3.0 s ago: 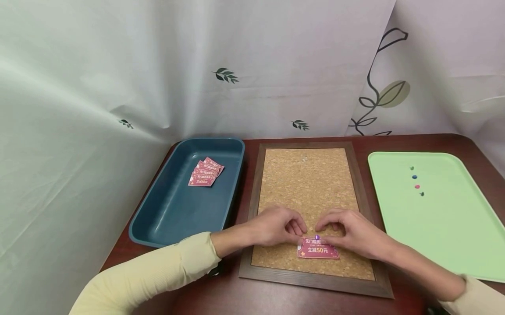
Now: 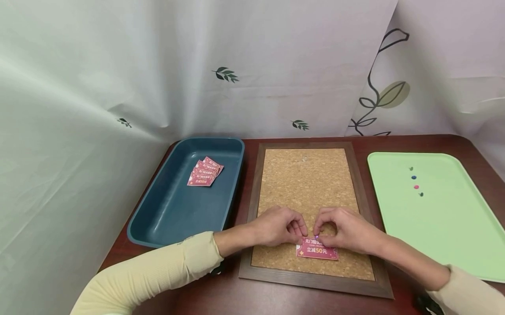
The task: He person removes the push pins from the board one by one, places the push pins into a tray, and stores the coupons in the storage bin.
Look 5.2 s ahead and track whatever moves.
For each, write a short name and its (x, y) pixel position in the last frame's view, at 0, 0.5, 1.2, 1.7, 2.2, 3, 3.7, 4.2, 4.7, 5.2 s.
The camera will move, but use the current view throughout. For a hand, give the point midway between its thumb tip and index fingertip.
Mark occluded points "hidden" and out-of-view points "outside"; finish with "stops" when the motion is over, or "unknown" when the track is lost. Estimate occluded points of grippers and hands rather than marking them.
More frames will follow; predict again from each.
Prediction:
pink coupon: (317, 249) (317, 249) (317, 250) (317, 249) (317, 249) (309, 240) (282, 211) (246, 187) (217, 176) (201, 178)
purple push pin: (317, 236) (317, 237) (317, 237) (317, 234) (315, 233) (317, 230) (334, 217) (358, 205) (381, 197) (402, 193)
left hand: (300, 243) (300, 243) (300, 242) (301, 241) (301, 241) (300, 227) (271, 196) (234, 173) (201, 165) (184, 168)
right hand: (317, 241) (318, 241) (318, 240) (318, 239) (318, 239) (318, 235) (334, 221) (361, 209) (388, 202) (408, 197)

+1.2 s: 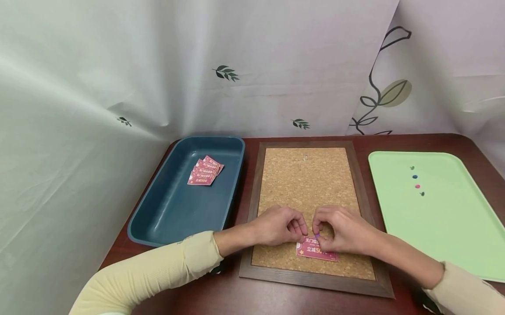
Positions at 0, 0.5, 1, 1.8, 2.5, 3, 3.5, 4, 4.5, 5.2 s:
pink coupon: (317, 249) (318, 249) (317, 249) (310, 239) (282, 211) (247, 187) (217, 175) (201, 177) (197, 181) (200, 183)
purple push pin: (317, 236) (318, 233) (316, 232) (318, 230) (334, 217) (358, 205) (382, 197) (403, 192) (418, 195) (421, 198)
left hand: (301, 241) (302, 241) (301, 241) (300, 226) (271, 195) (234, 173) (201, 164) (184, 167) (181, 173) (186, 176)
right hand: (318, 240) (319, 238) (319, 239) (319, 235) (335, 220) (362, 209) (389, 202) (409, 196) (423, 199) (426, 200)

